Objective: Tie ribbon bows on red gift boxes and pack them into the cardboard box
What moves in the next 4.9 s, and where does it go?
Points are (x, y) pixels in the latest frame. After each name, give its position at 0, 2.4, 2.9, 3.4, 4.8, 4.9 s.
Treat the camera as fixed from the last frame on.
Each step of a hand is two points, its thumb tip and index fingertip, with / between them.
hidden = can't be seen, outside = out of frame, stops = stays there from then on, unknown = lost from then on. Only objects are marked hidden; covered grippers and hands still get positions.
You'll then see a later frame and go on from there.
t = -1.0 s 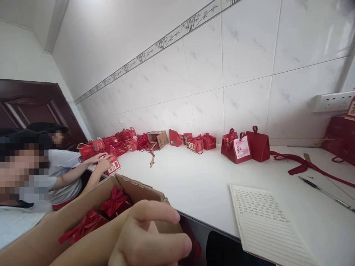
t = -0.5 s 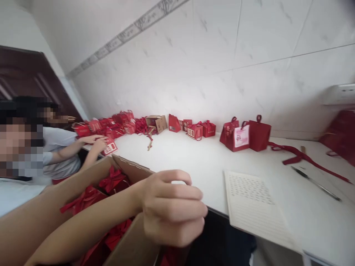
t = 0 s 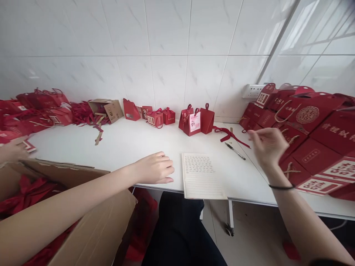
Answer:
red gift box with cartoon wedding couple: (146, 112) (146, 108) (145, 108) (135, 95) (165, 156) (177, 158)
black and clear pen: (235, 151) hidden hidden (213, 145) (189, 132) (190, 130)
left hand: (173, 177)/(168, 173) (148, 111)/(145, 109) (144, 108)/(141, 109) (121, 100)/(121, 102) (177, 148)/(177, 150) (171, 143)/(175, 137)

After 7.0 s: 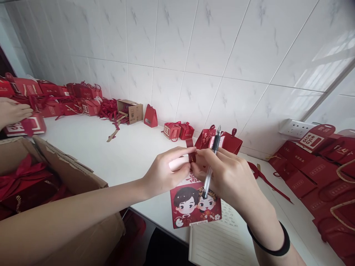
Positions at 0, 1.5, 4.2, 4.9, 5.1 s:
red gift box with cartoon wedding couple: (194, 196) (190, 199) (24, 214) (177, 166) (191, 153)
black and clear pen: (211, 163) (213, 168) (179, 181) (193, 166) (204, 158)
left hand: (188, 163)/(198, 149) (186, 164)/(197, 154) outside (173, 145)/(173, 140) (167, 140)/(168, 134)
right hand: (201, 159)/(201, 161) (201, 163)/(204, 170) (170, 186)/(170, 181) (181, 163)/(185, 159) (193, 157)/(203, 147)

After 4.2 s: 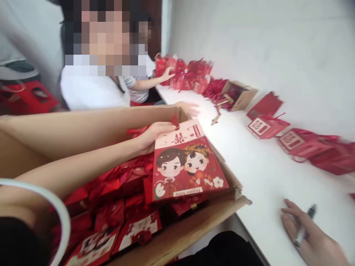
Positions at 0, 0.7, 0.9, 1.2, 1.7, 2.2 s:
red gift box with cartoon wedding couple: (186, 163) (328, 211) outside outside outside outside
black and clear pen: (305, 225) outside outside outside outside outside
red gift box with bow and cord handle: (298, 143) (298, 143) (298, 143) (307, 140) (306, 143) (299, 177)
left hand: (179, 129)/(179, 130) outside/(345, 169) (301, 153)/(305, 144) (307, 141)/(315, 128) (322, 149)/(310, 130) (304, 194)/(329, 161)
right hand: (280, 216)/(281, 208) (350, 218)/outside outside outside outside outside

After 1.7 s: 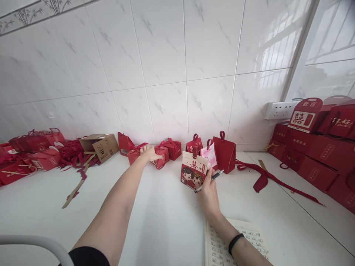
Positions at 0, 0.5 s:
black and clear pen: (210, 181) (217, 182)
red gift box with bow and cord handle: (160, 157) (150, 202)
left hand: (163, 157)/(154, 149) (143, 229)/(145, 180)

